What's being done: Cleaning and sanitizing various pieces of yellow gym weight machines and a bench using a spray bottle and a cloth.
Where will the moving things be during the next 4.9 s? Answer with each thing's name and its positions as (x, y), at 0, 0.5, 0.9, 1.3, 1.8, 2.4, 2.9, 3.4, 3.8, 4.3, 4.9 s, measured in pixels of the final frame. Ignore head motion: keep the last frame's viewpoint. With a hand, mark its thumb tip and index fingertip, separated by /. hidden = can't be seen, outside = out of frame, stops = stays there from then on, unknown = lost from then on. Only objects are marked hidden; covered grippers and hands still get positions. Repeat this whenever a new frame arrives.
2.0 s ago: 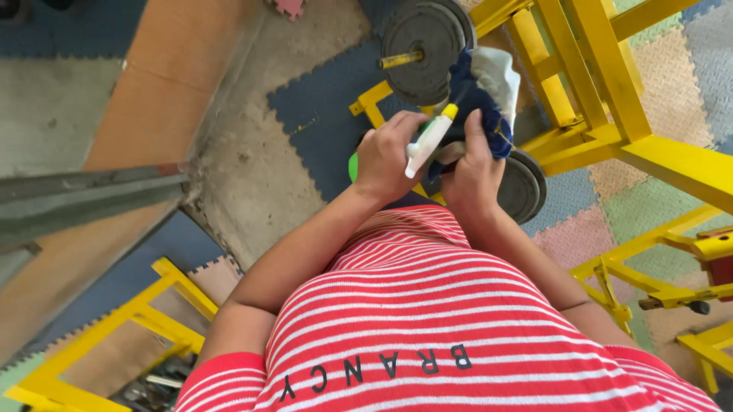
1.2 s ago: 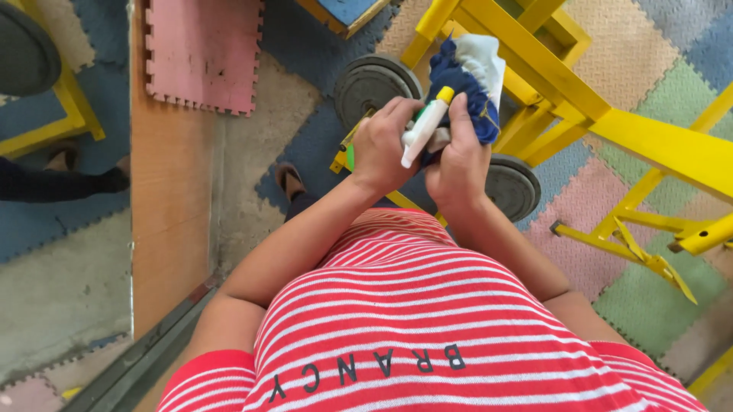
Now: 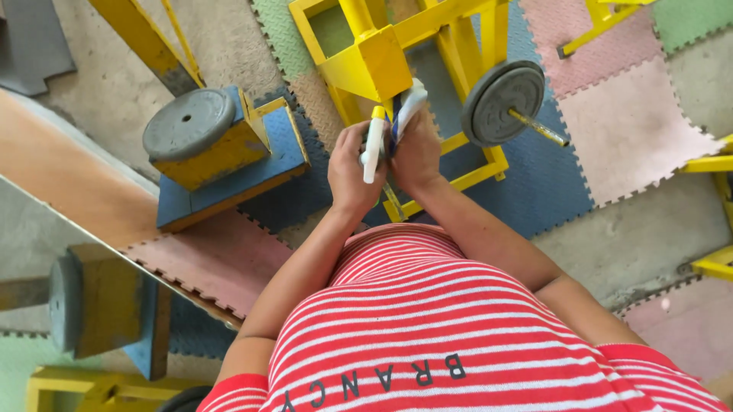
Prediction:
green spray bottle with white and yellow nozzle: (373, 152) (363, 156) (368, 163) (387, 172) (409, 217) (401, 187) (354, 152) (335, 147) (321, 148) (329, 154) (365, 168)
blue and white cloth: (405, 109) (405, 124) (408, 141) (413, 118) (391, 113) (399, 115) (424, 57) (394, 63) (392, 96) (429, 97) (414, 65)
left hand: (383, 155)/(375, 124) (369, 150)/(364, 115) (376, 156)/(367, 121) (397, 159)/(381, 132) (412, 201)/(391, 183) (404, 179)/(389, 154) (362, 144)/(352, 110) (345, 142)/(337, 104) (333, 145)/(324, 106) (338, 151)/(335, 113) (373, 161)/(368, 125)
right hand: (386, 127)/(409, 102) (391, 126)/(384, 109) (412, 121)/(388, 123) (400, 159)/(424, 102) (378, 129)/(409, 85) (404, 105)/(394, 96) (407, 73)/(425, 49) (387, 34)/(398, 46) (411, 80)/(406, 67) (415, 72)/(423, 56) (408, 42)/(382, 47)

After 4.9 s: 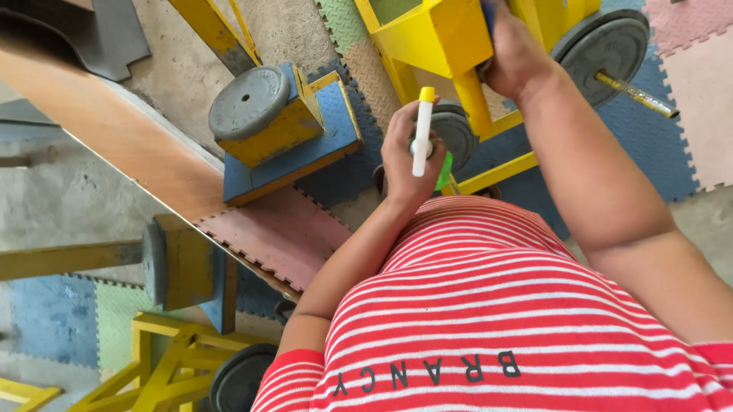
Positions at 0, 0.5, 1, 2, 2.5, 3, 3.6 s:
green spray bottle with white and yellow nozzle: (425, 149) (439, 158) (410, 149) (409, 110) (415, 95) (406, 42) outside
blue and white cloth: (488, 23) (495, 39) (439, 52) (451, 9) outside outside outside
left hand: (434, 140)/(430, 100) (447, 148)/(438, 112) (421, 140)/(399, 105) (419, 101)/(409, 57) (424, 89)/(411, 42) (415, 44)/outside outside
right hand: outside/(450, 4) outside/(495, 1) (442, 79)/(421, 44) outside outside outside outside

